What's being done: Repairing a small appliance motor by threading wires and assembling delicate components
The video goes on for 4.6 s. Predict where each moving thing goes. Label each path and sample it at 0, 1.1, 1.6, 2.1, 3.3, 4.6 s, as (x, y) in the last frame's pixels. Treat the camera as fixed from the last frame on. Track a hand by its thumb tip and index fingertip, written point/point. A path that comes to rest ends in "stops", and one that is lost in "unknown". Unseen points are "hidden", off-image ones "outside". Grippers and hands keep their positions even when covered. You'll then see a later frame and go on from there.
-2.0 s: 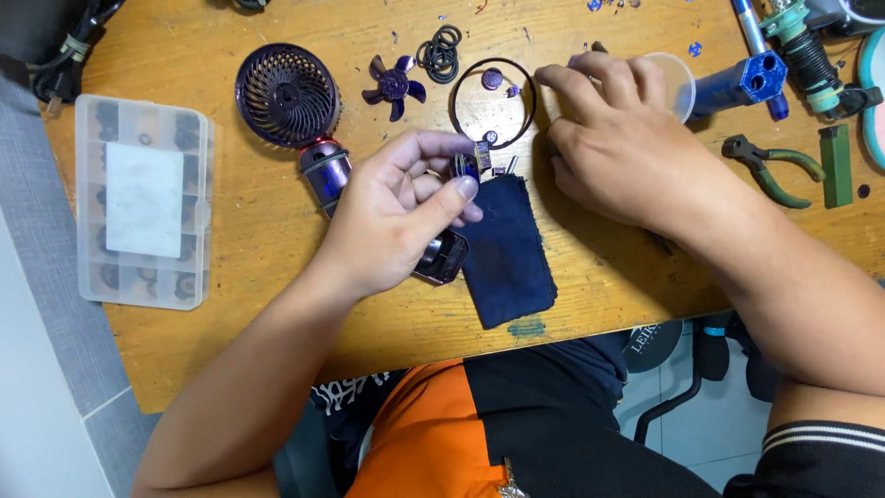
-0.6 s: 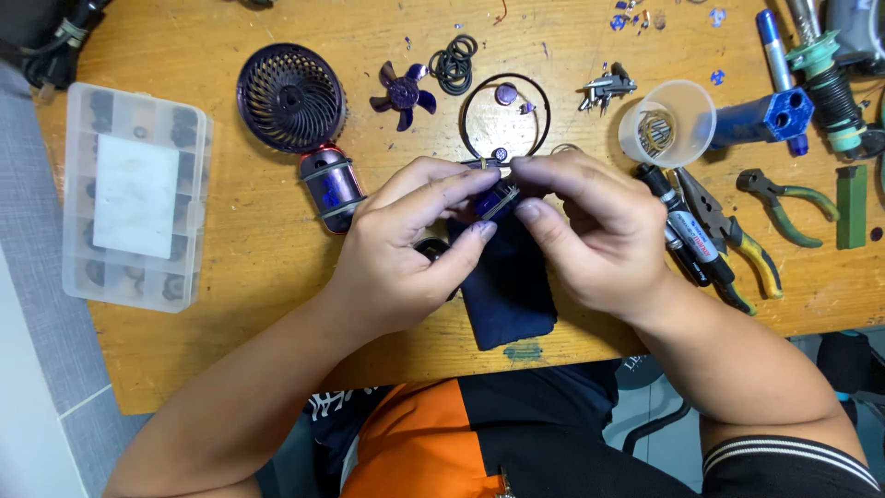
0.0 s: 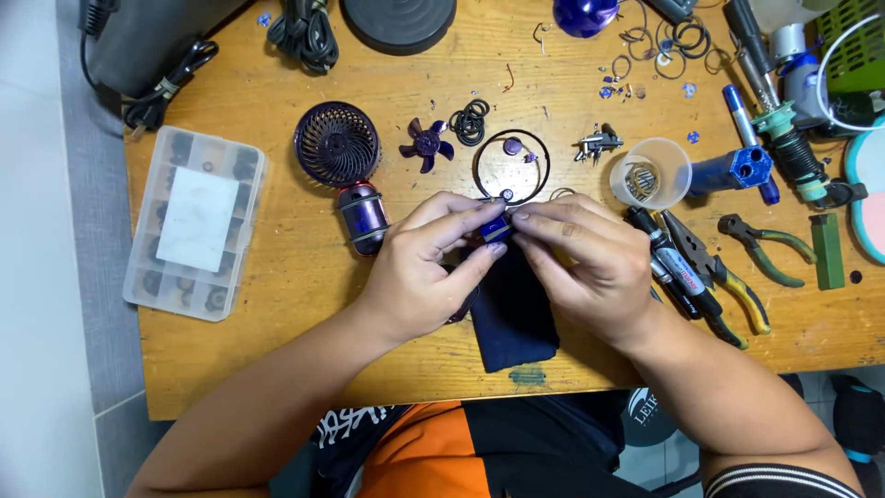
blue metal motor housing: (494, 228) (497, 227) (493, 226) (496, 224) (487, 215) (495, 253)
thin tan rubber band: (499, 232) (503, 231) (506, 213) (505, 218) (489, 248) (507, 251)
left hand: (496, 246)/(503, 204) (499, 249)/(500, 204) (497, 248)/(500, 206) (492, 236)/(503, 217) (479, 221)/(485, 208) (499, 275)/(504, 235)
right hand: (517, 228)/(510, 223) (518, 235)/(514, 227) (518, 230)/(508, 234) (516, 236)/(510, 234) (506, 271)/(509, 268) (524, 259)/(527, 255)

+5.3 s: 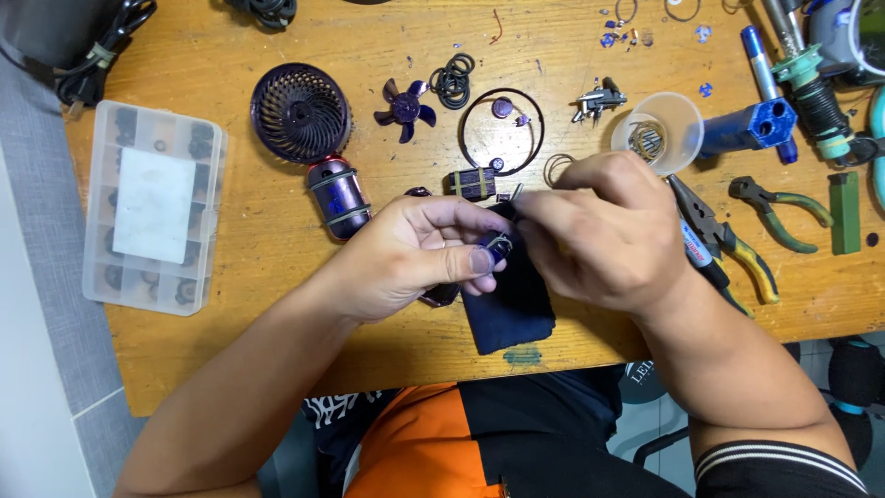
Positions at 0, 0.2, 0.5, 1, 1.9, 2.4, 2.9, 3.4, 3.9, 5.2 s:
blue metal motor housing: (495, 248) (490, 234) (489, 234) (489, 220) (488, 221) (487, 215) (466, 193) (458, 180) (464, 188) (467, 192)
thin tan rubber band: (503, 241) (497, 228) (500, 228) (502, 209) (498, 211) (501, 212) (486, 222) (477, 213) (471, 183) (490, 203)
left hand: (490, 262)/(505, 228) (489, 252)/(497, 216) (490, 258)/(499, 216) (479, 232)/(494, 200) (486, 236)/(482, 206) (489, 238)/(495, 199) (469, 211)/(474, 173) (463, 199)/(460, 158) (470, 210)/(468, 165) (477, 212)/(475, 174)
right hand: (526, 218)/(520, 206) (523, 211)/(507, 197) (518, 208)/(519, 195) (532, 205)/(521, 181) (512, 210)/(522, 191) (516, 204)/(530, 182) (513, 233)/(518, 230) (494, 239)/(503, 221) (486, 227)/(493, 188) (494, 208)/(513, 184)

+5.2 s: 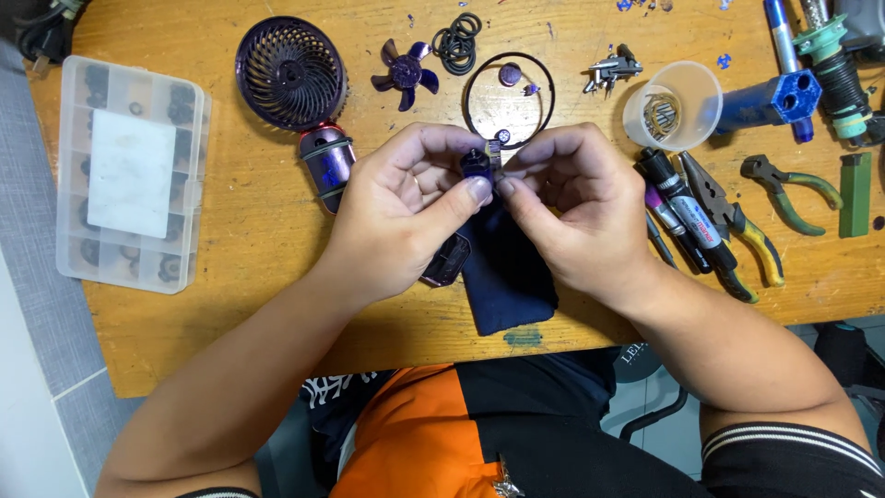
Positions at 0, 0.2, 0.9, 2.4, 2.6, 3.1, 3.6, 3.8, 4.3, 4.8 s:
blue metal motor housing: (476, 166) (475, 168) (458, 151) (483, 181) (492, 179) (493, 183) (491, 186) (491, 184) (484, 176) (446, 144)
thin tan rubber band: (498, 180) (509, 190) hidden (567, 114) stops
small round motor end cap: hidden hidden hidden (504, 180) (512, 176) (514, 180) (511, 184) (512, 182) (522, 177) (530, 182)
left hand: (486, 189)/(485, 147) (483, 191)/(479, 150) (460, 162)/(458, 121) (477, 199)/(488, 149) (482, 193)/(489, 160) (483, 197)/(490, 163) (478, 197)/(489, 168) (480, 196)/(488, 167) (477, 187)/(485, 153) (440, 154)/(459, 112)
right hand: (503, 185)/(524, 159) (513, 172)/(533, 152) (589, 104)/(593, 67) (507, 197)/(502, 156) (509, 195)/(509, 151) (504, 199)/(504, 160) (507, 196)/(503, 164) (506, 198)/(503, 160) (515, 195)/(519, 157) (511, 240)/(492, 200)

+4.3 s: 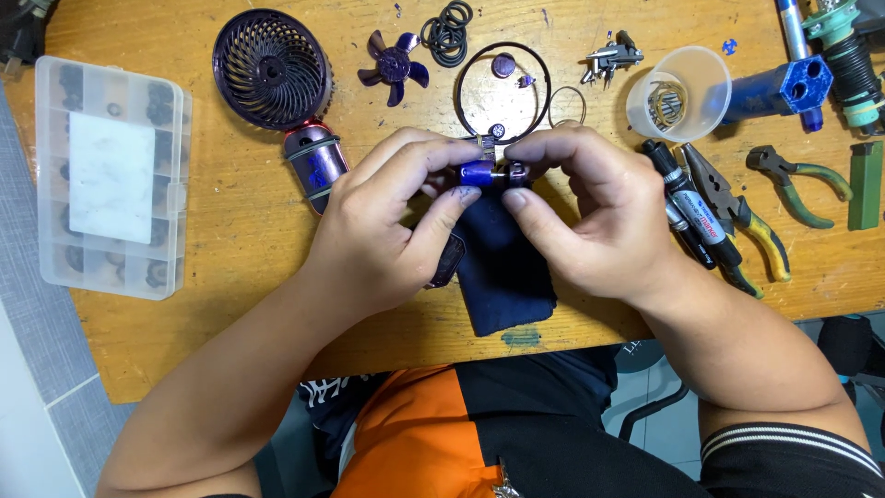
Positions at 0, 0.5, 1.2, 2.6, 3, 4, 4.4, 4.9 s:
blue metal motor housing: (477, 174) (436, 141) (462, 158) (473, 163) (481, 177) (478, 204) (477, 214) (477, 214)
small round motor end cap: (519, 174) (527, 178) (536, 182) hidden hidden hidden hidden hidden
motor rotor with metal shaft: (502, 173) hidden hidden (533, 168) (541, 169) (498, 190) (526, 164) hidden
dark ring magnet: hidden hidden hidden (522, 167) (529, 168) (487, 192) (468, 173) (487, 183)
left hand: (470, 186)/(479, 150) (431, 151)/(450, 106) (457, 177)/(475, 137) (460, 186)/(476, 151) (461, 192)/(476, 154) (498, 212)/(492, 160) (481, 185)/(480, 154) (488, 204)/(487, 166)
right hand: (511, 193)/(515, 152) (509, 238)/(489, 196) (544, 198)/(541, 164) (551, 164)/(544, 161) (557, 168)/(549, 162) (517, 190)/(524, 190) (549, 171)/(557, 164) (494, 213)/(528, 165)

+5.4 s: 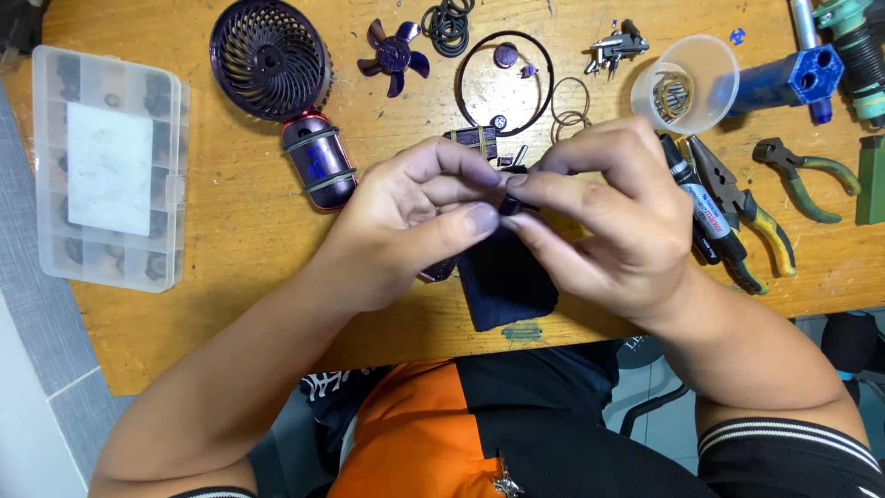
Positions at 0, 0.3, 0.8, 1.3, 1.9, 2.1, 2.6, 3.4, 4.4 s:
thin tan rubber band: (570, 98) (570, 98) (570, 98) (570, 98) (570, 98) (558, 124) (527, 191) hidden hidden
dark ring magnet: (509, 205) (503, 229) (501, 225) (490, 207) (498, 213) (491, 203) (504, 214) hidden (495, 195)
left hand: (490, 225)/(494, 186) (496, 240)/(522, 217) (496, 241)/(519, 213) (491, 230)/(498, 198) (496, 226)/(508, 200) (490, 214)/(498, 185) (500, 230)/(514, 203) (478, 200)/(485, 173) (488, 217)/(482, 162)
right hand: (508, 213)/(514, 177) (504, 230)/(501, 199) (504, 233)/(500, 200) (598, 88)/(614, 77) (597, 87)/(625, 95) (612, 68)/(638, 63) (547, 166)/(553, 170) (534, 187)/(507, 165) (518, 201)/(550, 118)

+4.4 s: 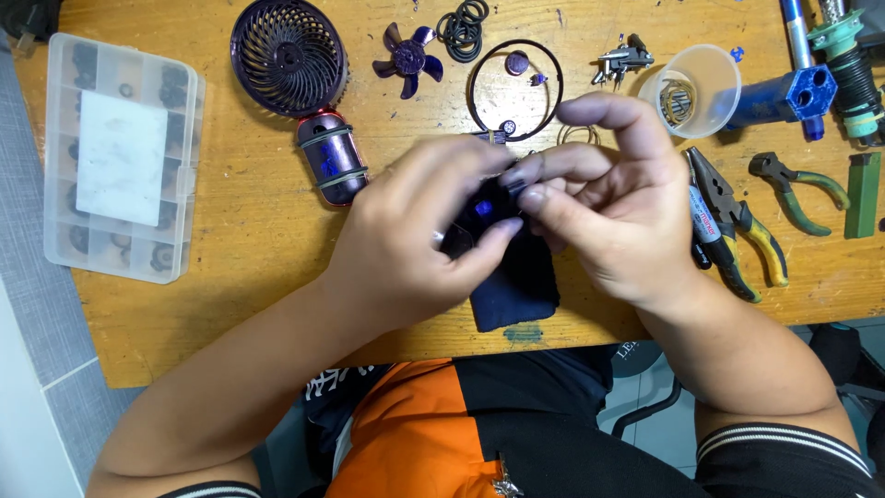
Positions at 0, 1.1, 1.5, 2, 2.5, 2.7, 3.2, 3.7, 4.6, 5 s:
thin tan rubber band: hidden hidden hidden (523, 239) (507, 259) (509, 265) (508, 250) (507, 250) (509, 224) (527, 238)
dark ring magnet: (509, 194) (524, 189) (527, 205) (508, 266) (514, 275) (512, 282) (506, 244) (505, 236) (499, 209) (501, 245)
left hand: (502, 215)/(498, 161) (497, 201)/(513, 177) (509, 213)/(521, 196) (509, 255)/(502, 254) (504, 287)/(514, 274) (501, 287)/(512, 275) (485, 250)/(513, 247) (488, 253)/(513, 236) (484, 231)/(501, 208) (485, 262)/(507, 243)
right hand: (530, 201)/(565, 121) (515, 195)/(579, 185) (518, 200)/(579, 204) (503, 262)/(539, 203) (500, 290)/(509, 227) (514, 283)/(523, 229) (527, 247)/(532, 224) (538, 254)/(541, 230) (530, 224)/(533, 226) (552, 225)/(568, 243)

